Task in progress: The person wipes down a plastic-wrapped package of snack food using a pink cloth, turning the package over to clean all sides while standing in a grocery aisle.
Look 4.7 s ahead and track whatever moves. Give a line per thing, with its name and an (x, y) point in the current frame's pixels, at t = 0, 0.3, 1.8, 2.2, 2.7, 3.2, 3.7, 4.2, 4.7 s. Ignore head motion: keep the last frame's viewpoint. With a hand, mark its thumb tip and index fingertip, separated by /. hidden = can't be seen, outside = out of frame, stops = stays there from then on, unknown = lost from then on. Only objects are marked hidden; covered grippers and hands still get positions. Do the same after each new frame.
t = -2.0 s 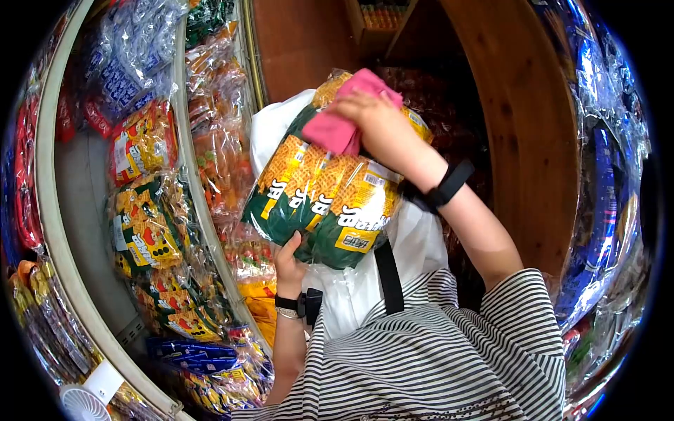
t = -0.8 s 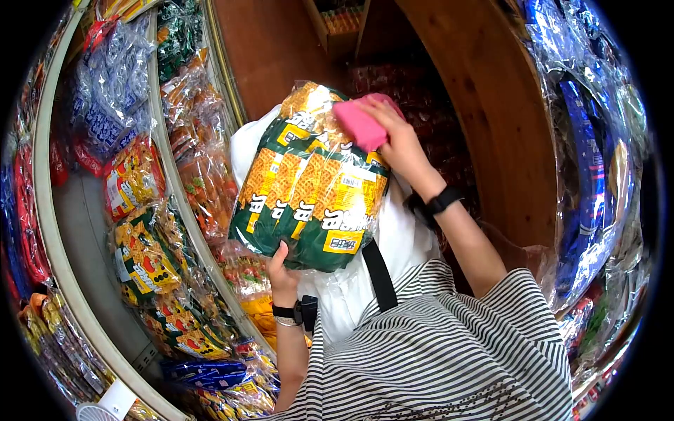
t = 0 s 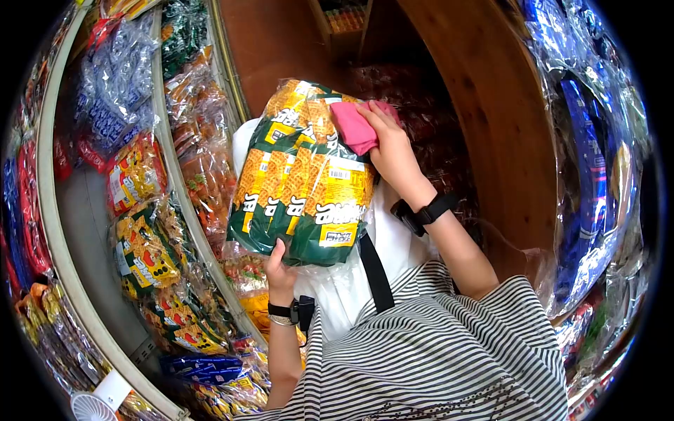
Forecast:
green and yellow snack multipack: (305, 177) (305, 172) (301, 167) (294, 193) (292, 202) (295, 210) (304, 202) (233, 183) (320, 213)
pink cloth: (361, 125) (296, 157) (333, 249) (360, 136) (295, 159) (274, 128) (403, 177) (432, 140) (444, 107)
left hand: (279, 240)/(287, 222) (276, 243)/(283, 228) (275, 249)/(277, 229) (257, 254)/(271, 239) (257, 262)/(263, 248) (264, 264)/(270, 250) (263, 267)/(277, 256) (233, 279)/(233, 261) (289, 309)/(284, 275)
right hand: (373, 141)/(357, 106) (288, 177)/(273, 164) (359, 282)/(341, 283) (367, 146)/(346, 127) (297, 176)/(266, 172) (296, 120)/(267, 111) (420, 173)/(395, 150) (458, 126)/(443, 109) (448, 116)/(449, 91)

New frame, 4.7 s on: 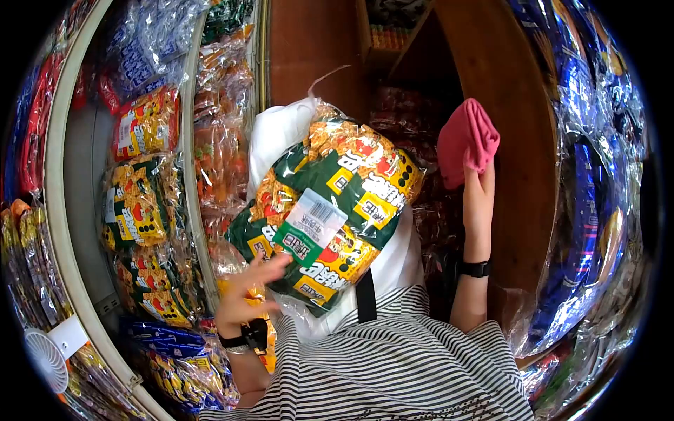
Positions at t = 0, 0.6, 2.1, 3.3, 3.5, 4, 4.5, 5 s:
green and yellow snack multipack: (326, 210) (326, 204) (307, 213) (316, 205) (317, 209) (313, 210) (315, 200) (322, 189)
pink cloth: (467, 142) (281, 219) (258, 218) (284, 211) (265, 176) (335, 112) (332, 161) (307, 194)
thin plastic strip: (324, 77) (324, 77) (324, 77) (324, 77) (324, 77) (324, 77) (324, 77) (311, 96)
left hand: (272, 297)/(276, 263) (228, 238)/(252, 221) (206, 246)/(222, 224) (236, 234)/(246, 221) (240, 237)/(243, 222) (260, 237)/(250, 215) (249, 237)/(221, 212) (297, 229)/(294, 203)
right hand: (468, 151)/(474, 129) (292, 235)/(267, 221) (273, 234)/(243, 225) (307, 241)/(274, 232) (272, 194)/(249, 182) (350, 119)/(330, 102) (337, 192)/(310, 176) (333, 113)/(327, 100)

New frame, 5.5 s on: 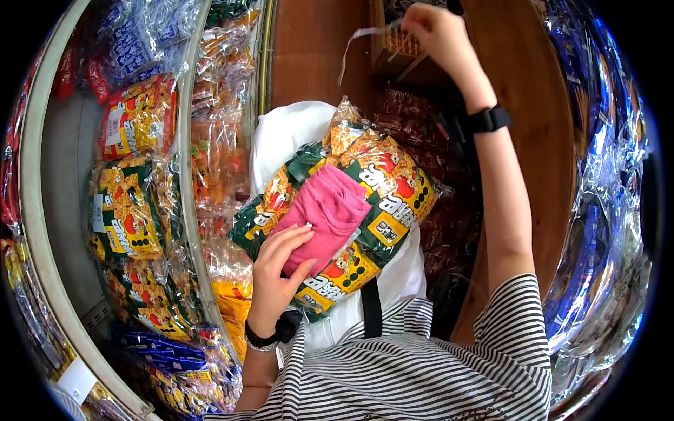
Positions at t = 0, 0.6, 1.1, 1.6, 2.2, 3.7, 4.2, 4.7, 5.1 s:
green and yellow snack multipack: (337, 210) (337, 205) (338, 211) (334, 218) (334, 221) (324, 221) (330, 216) (326, 213) (325, 200)
pink cloth: (322, 218) (322, 213) (324, 215) (322, 220) (322, 218) (366, 129) (406, 183) (368, 233) (359, 265)
left hand: (314, 257)/(310, 231) (315, 255)/(310, 229) (314, 256)/(309, 229) (313, 257)/(310, 232) (314, 257)/(310, 231) (243, 251)/(258, 236) (242, 256)/(254, 241) (269, 266)/(286, 247) (257, 247)/(280, 231)
right hand: (399, 35)/(398, 28) (377, 55)/(365, 42) (344, 111)/(342, 114) (357, 102)/(350, 93) (326, 119)/(327, 106) (387, 141)/(372, 115) (414, 203)/(400, 177) (358, 262)/(338, 248) (368, 289)/(361, 285)

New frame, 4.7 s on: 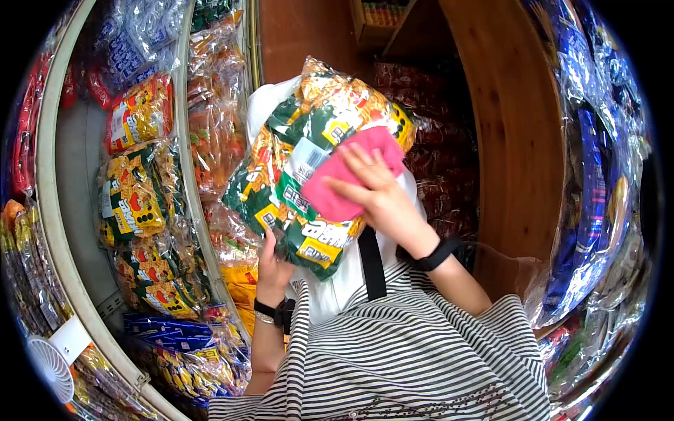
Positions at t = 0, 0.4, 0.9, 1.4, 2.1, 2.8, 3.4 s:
green and yellow snack multipack: (316, 168) (312, 155) (311, 150) (304, 164) (305, 163) (260, 130) (321, 181)
pink cloth: (353, 174) (347, 206) (340, 213) (347, 89) (373, 95) (443, 139) (413, 92)
left hand: (264, 225)/(281, 208) (250, 206)/(272, 189) (249, 203)/(273, 189) (253, 212)/(269, 198) (245, 215)/(263, 197) (222, 239)/(221, 211) (241, 244)/(222, 226)
right hand: (348, 206)/(323, 191) (360, 231)/(352, 228) (354, 244)/(348, 235) (353, 90)/(335, 72) (387, 109)/(370, 89) (455, 139)/(447, 119) (430, 108)/(421, 72)

